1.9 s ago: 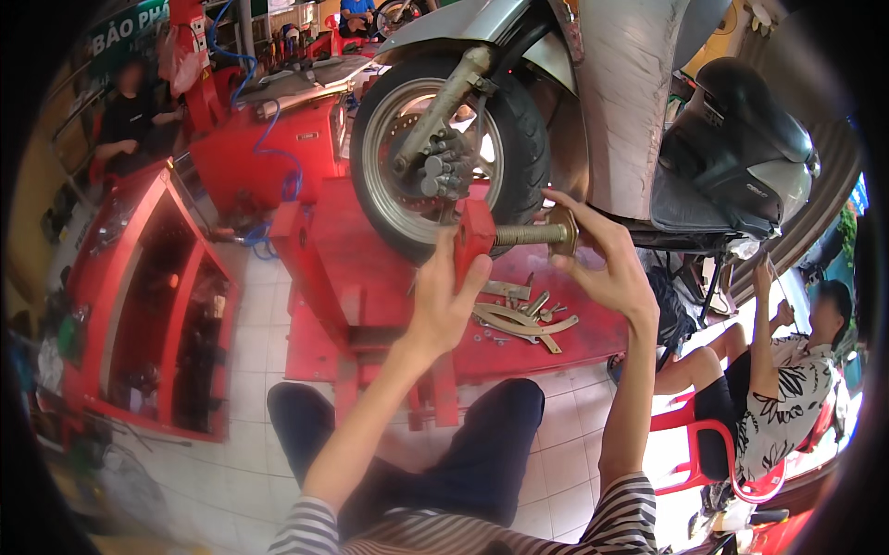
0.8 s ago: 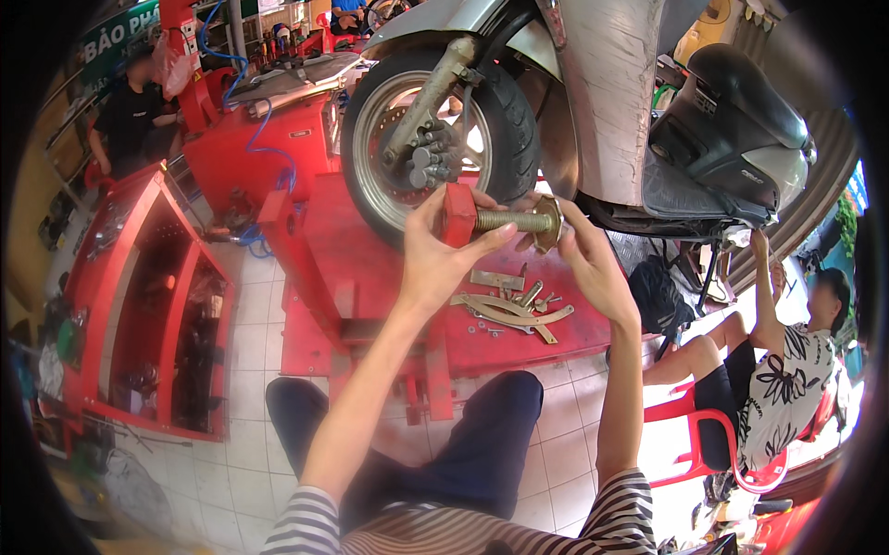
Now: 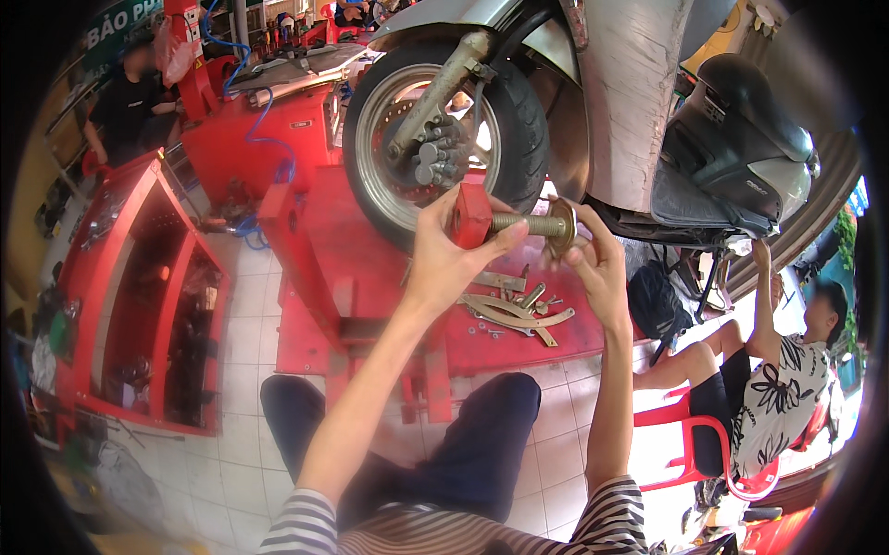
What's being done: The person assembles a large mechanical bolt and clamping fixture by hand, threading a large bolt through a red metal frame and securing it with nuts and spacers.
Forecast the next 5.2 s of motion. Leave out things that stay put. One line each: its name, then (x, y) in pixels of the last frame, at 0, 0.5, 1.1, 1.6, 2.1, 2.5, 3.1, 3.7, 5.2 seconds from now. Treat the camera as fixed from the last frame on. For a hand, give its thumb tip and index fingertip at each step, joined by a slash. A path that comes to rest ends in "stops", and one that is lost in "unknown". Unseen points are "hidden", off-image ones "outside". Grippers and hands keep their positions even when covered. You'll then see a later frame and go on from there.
right hand: (568, 230)/(552, 211) (562, 238)/(552, 211) (564, 240)/(562, 198) (566, 239)/(583, 185) (564, 234)/(580, 181) (557, 243)/(571, 187) (559, 238)/(586, 184) (556, 233)/(573, 176) (547, 242)/(572, 176)

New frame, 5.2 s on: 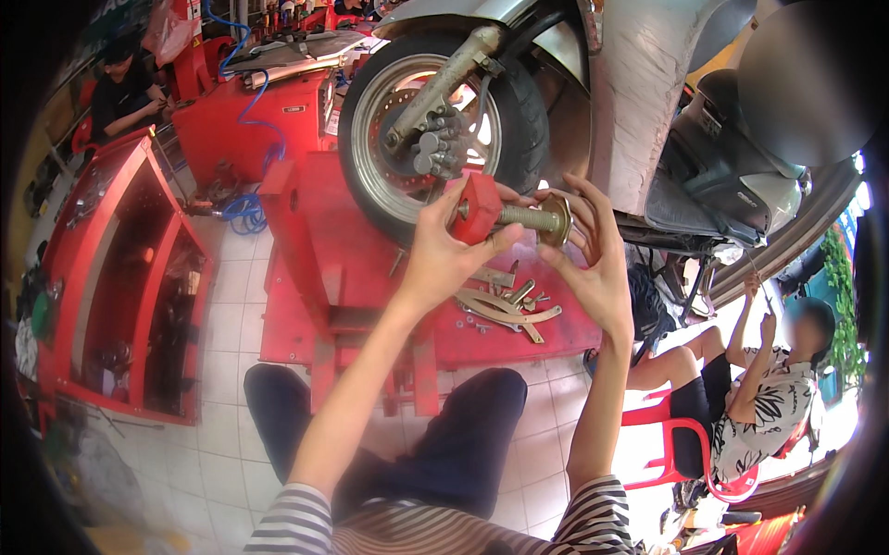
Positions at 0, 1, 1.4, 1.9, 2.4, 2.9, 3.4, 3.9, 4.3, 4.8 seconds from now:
large threaded bolt with flanged head: (529, 218) (521, 216) (520, 216) (521, 218) (516, 218) (511, 216) (509, 216) (505, 216) (503, 214) (497, 214)
right hand: (548, 237)/(575, 174) (546, 237)/(568, 179) (561, 228)/(583, 180) (567, 226)/(578, 179) (557, 229)/(574, 177) (540, 239)/(546, 192) (551, 226)/(539, 191) (541, 175)/(518, 214) (528, 174)/(518, 197) (483, 241)/(491, 202)

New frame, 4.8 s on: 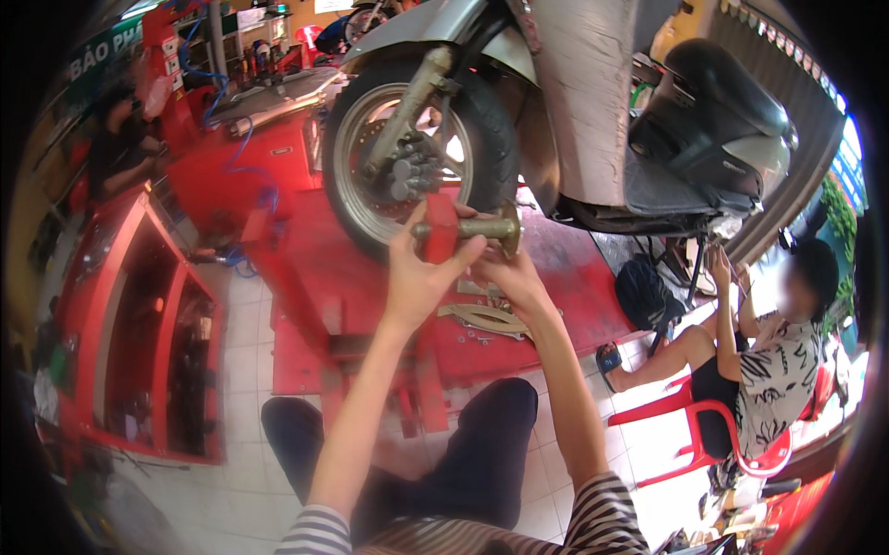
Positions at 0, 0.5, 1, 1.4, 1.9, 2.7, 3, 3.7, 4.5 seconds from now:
right hand: (464, 257)/(469, 218) (515, 242)/(507, 223) (507, 263)/(517, 230) (501, 212)/(483, 224) (503, 266)/(510, 210) (505, 256)/(518, 202) (510, 198)/(493, 233) (503, 246)/(506, 202) (494, 262)/(521, 198)

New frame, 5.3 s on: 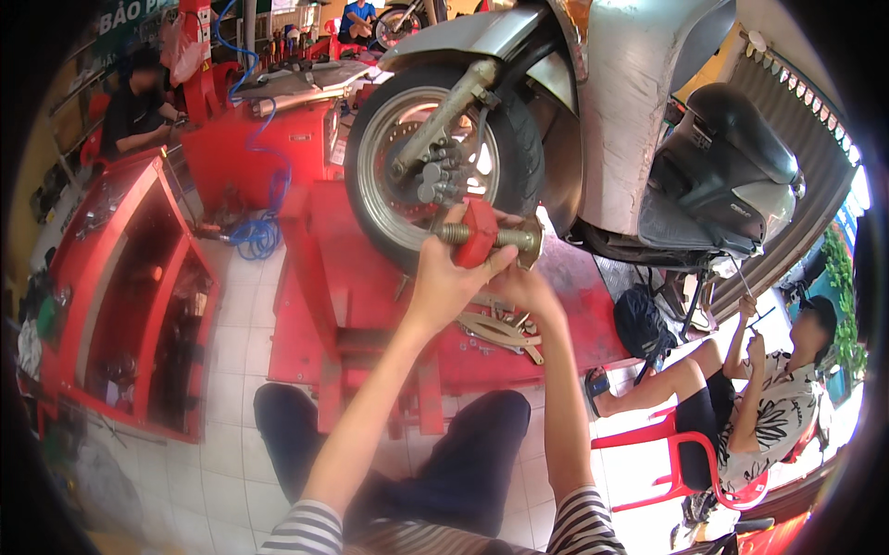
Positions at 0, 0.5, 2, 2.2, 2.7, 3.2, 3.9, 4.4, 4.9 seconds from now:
right hand: (481, 271)/(480, 238) (502, 278)/(523, 215) (525, 214)/(507, 230) (519, 203)/(515, 212) (507, 281)/(523, 217) (540, 267)/(520, 269) (549, 261)/(512, 269) (537, 227)/(503, 242) (554, 218)/(513, 220)

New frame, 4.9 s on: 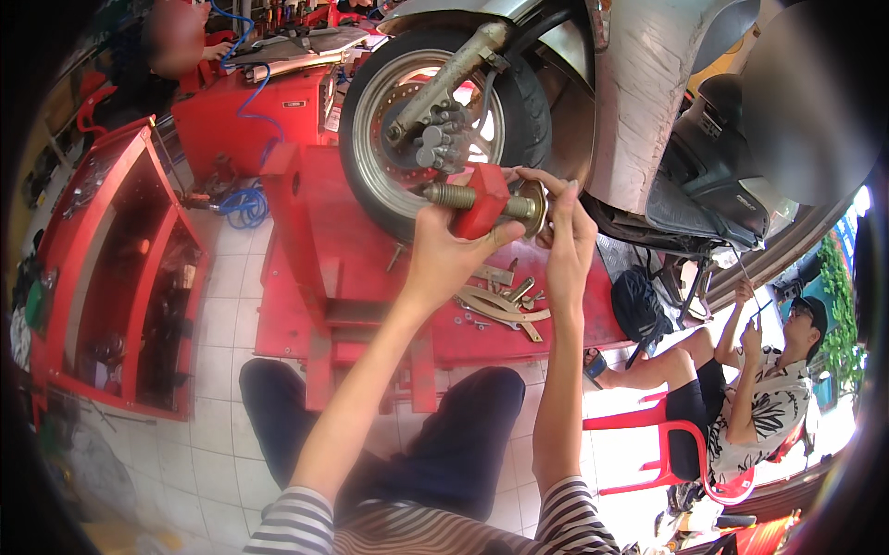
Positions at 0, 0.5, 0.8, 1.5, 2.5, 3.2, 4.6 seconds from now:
left hand: (523, 228)/(506, 183) (526, 232)/(507, 181) (525, 229)/(507, 179) (522, 232)/(510, 175) (520, 232)/(503, 177) (515, 231)/(494, 177) (516, 305)/(514, 291)
right hand: (571, 188)/(525, 188) (587, 208)/(531, 202) (544, 207)/(505, 220) (545, 214)/(516, 222) (571, 219)/(525, 213) (578, 265)/(537, 271) (510, 313)/(519, 295)

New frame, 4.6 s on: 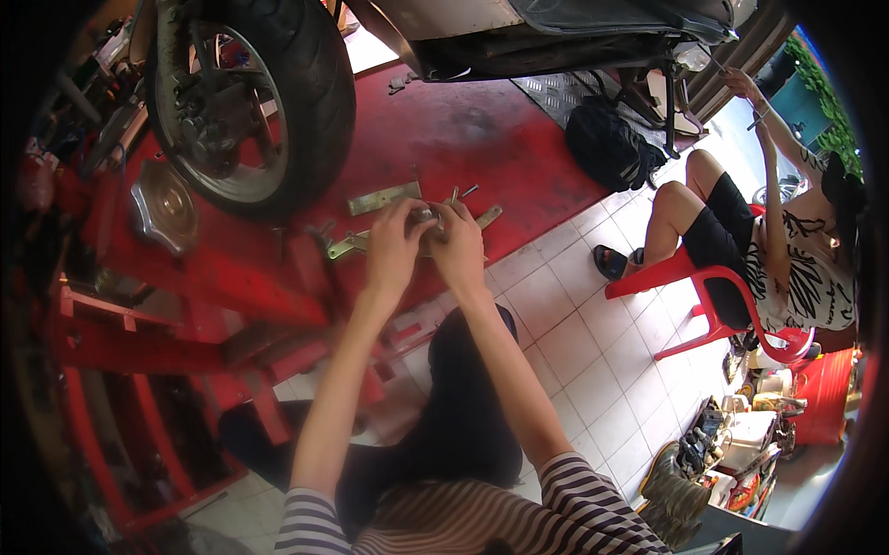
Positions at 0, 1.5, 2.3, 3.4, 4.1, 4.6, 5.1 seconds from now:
large threaded bolt with flanged head: (429, 222) (417, 404) (236, 444) (158, 447) (140, 440) (132, 475) (120, 470)
left hand: (430, 221)/(420, 206) (399, 430)/(396, 393) (212, 463)/(229, 446) (148, 461)/(138, 424) (149, 456)/(109, 446) (131, 499)/(87, 459) (98, 500)/(72, 455)
right hand: (434, 230)/(436, 204) (432, 440)/(434, 375) (188, 393)/(170, 315) (192, 389)/(184, 372) (197, 403)/(185, 383) (200, 406)/(194, 394) (192, 402)/(177, 384)

